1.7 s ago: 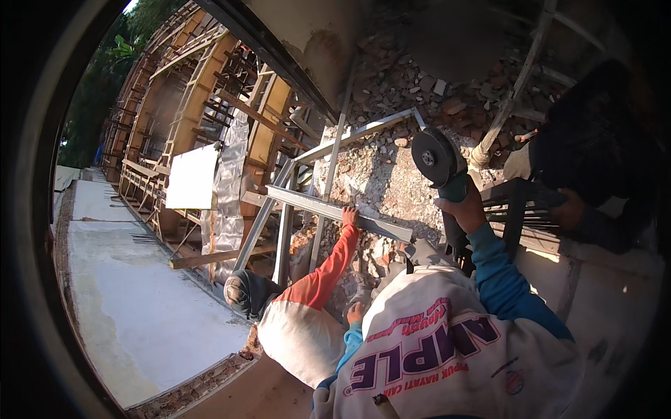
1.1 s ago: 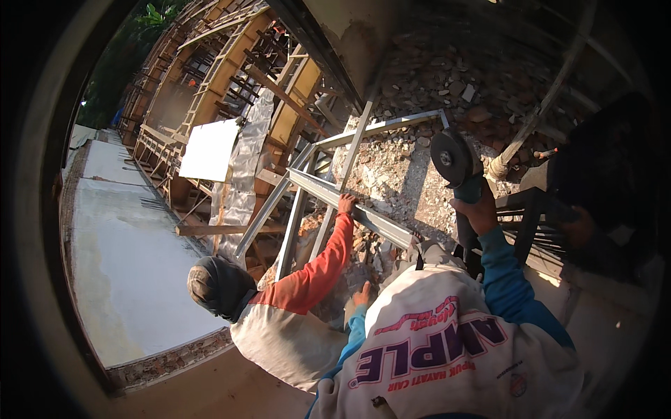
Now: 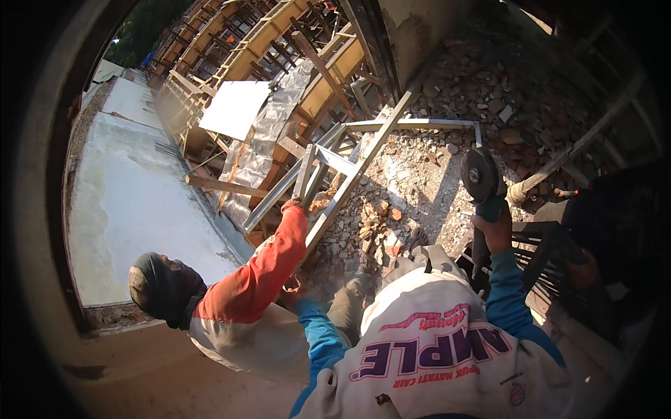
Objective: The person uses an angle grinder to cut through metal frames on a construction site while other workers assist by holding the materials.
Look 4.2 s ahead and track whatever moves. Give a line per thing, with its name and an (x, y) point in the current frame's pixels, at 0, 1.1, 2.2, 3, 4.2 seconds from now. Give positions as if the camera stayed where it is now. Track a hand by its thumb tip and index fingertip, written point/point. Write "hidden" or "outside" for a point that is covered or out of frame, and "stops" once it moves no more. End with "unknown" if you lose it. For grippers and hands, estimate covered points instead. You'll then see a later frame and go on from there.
teal angle grinder: (488, 201) (469, 218) (443, 228) (431, 234) (412, 219)
silver metal truss frame: (359, 171) (363, 177) (367, 180) (353, 189) (359, 192)
left hand: (277, 285)/(281, 279) (346, 245)/(330, 234) (336, 236)/(322, 242) (318, 241)/(305, 243) (421, 244)/(424, 239)
right hand: (475, 218)/(488, 204) (461, 233)/(476, 210) (434, 240)/(456, 220) (425, 242)/(447, 239) (402, 228)/(410, 215)

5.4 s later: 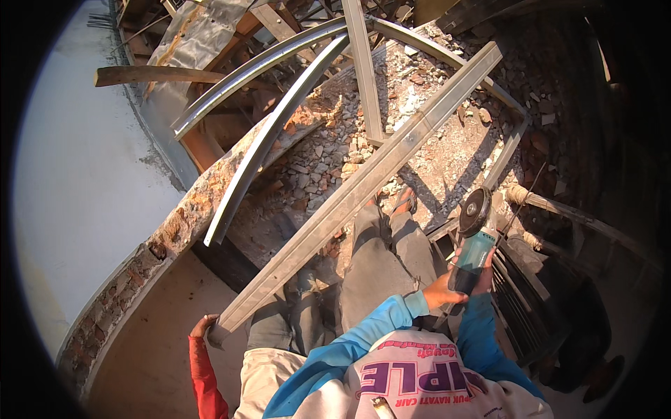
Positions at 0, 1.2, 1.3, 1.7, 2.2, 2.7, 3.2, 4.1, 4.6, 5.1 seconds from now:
teal angle grinder: (475, 247) (458, 250) (448, 249) (453, 236) (408, 194) (385, 156) (383, 154) (370, 162) stops
silver metal truss frame: (396, 150) (396, 150) (396, 150) (396, 150) (394, 142) (383, 140) (363, 137) (386, 141) (399, 156) (399, 156)
left hand: (465, 298)/(470, 278) (451, 290)/(451, 265) (445, 294)/(440, 265) (383, 294)/(370, 286) (343, 208)/(325, 181) (349, 193)/(329, 167) (345, 181)/(326, 163) (338, 200)/(332, 181) (345, 214)/(343, 193) (346, 212)/(342, 193)
right hand: (495, 248)/(464, 242) (448, 261)/(454, 248) (438, 261)/(448, 247) (444, 252)/(465, 234) (407, 214)/(420, 194) (381, 171)/(394, 159) (379, 169)/(397, 155) (367, 172)/(383, 162) stops

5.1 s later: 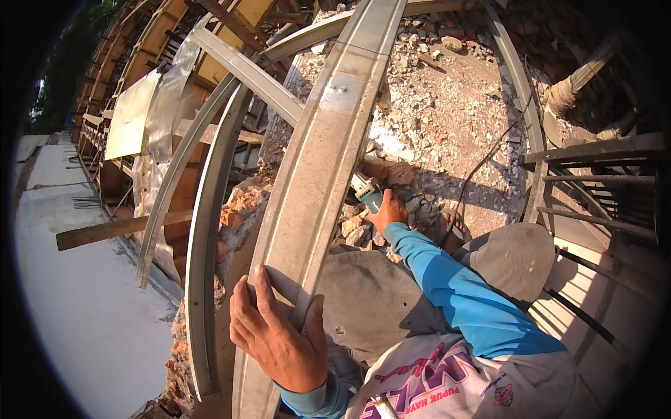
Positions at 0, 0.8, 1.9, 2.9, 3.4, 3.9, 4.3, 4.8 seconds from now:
teal angle grinder: (370, 195) (370, 202) (396, 195) (412, 189) (417, 188) (419, 182) (420, 186) hidden
silver metal truss frame: (331, 122) (323, 116) (207, 156) (206, 161) (221, 185) (218, 191) (221, 193) (226, 199)
left hand: (315, 304)/(257, 273) (311, 311)/(276, 289) (150, 374)/(122, 316) (137, 377)/(114, 338) (185, 329)/(154, 323) (193, 339)/(161, 336) (197, 340)/(166, 336) (203, 342)/(171, 339)
right hand: (373, 213)/(388, 193) (370, 224)/(390, 199) (391, 217)/(408, 196) (403, 211)/(418, 192) (405, 211)/(424, 188) (408, 207)/(429, 184) (407, 207)/(423, 187) (410, 202)/(427, 176)

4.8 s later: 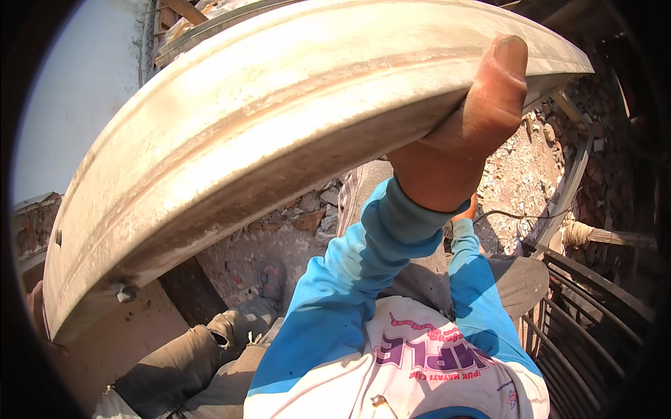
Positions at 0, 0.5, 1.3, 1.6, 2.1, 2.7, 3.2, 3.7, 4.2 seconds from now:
silver metal truss frame: (414, 54) (401, 62) (390, 73) (402, 67) (405, 74) (395, 83) (419, 54) (498, 54) (503, 62)
left hand: (460, 114)/(473, 68) (462, 119)/(475, 77) (470, 122)/(484, 84) (466, 125)/(480, 88) (466, 131)/(481, 96) (460, 132)/(476, 100) (448, 114)/(466, 79) (409, 101)/(405, 53) (398, 136)/(393, 88)

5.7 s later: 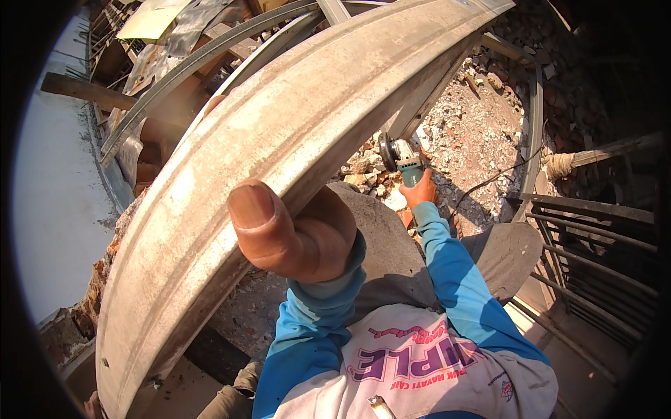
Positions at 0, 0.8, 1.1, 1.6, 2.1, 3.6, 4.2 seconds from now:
teal angle grinder: (409, 168) (407, 167) (409, 168) (410, 170) (411, 171) (408, 185) (411, 176)
silver metal truss frame: (367, 63) (367, 63) (370, 63) (366, 55) (365, 55) (372, 48) (379, 65)
left hand: (244, 236)/(232, 170) (237, 237)/(233, 158) (234, 233)/(230, 148) (238, 205)/(210, 109) (223, 222)/(219, 108) (208, 220)/(201, 118) (237, 240)/(216, 130)
right hand: (403, 187)/(428, 170) (402, 185)/(429, 168) (403, 186)/(429, 169) (403, 186)/(430, 169) (404, 187)/(432, 170) (401, 200)/(425, 182) (408, 193)/(430, 176)

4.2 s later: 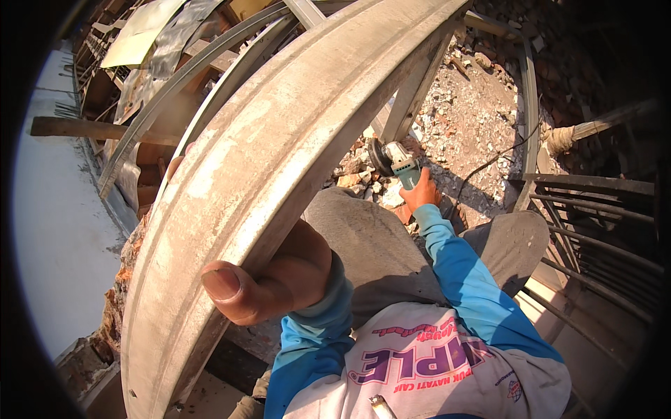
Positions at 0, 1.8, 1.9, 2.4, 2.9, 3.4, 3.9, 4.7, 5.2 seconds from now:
teal angle grinder: (406, 171) (393, 179) (391, 181) (377, 183) (381, 176) (386, 173) stops
silver metal truss frame: (351, 63) (363, 63) (364, 55) (351, 41) (351, 41) (351, 41) (351, 41) (362, 34) (362, 33)
left hand: (194, 285)/(174, 173) (228, 275)/(198, 177) (213, 276)/(187, 185) (397, 223)/(377, 207) (418, 227)/(398, 208) (417, 222)/(401, 202) (401, 231)/(384, 206) (225, 305)/(181, 215) (222, 308)/(181, 226)
right hand: (404, 188)/(425, 168) (395, 196)/(416, 175) (388, 202)/(410, 180) (376, 202)/(398, 179) (381, 194)/(401, 175) (384, 196)/(407, 170) (387, 197)/(402, 175) (387, 193)/(401, 170) (386, 191)/(403, 168)

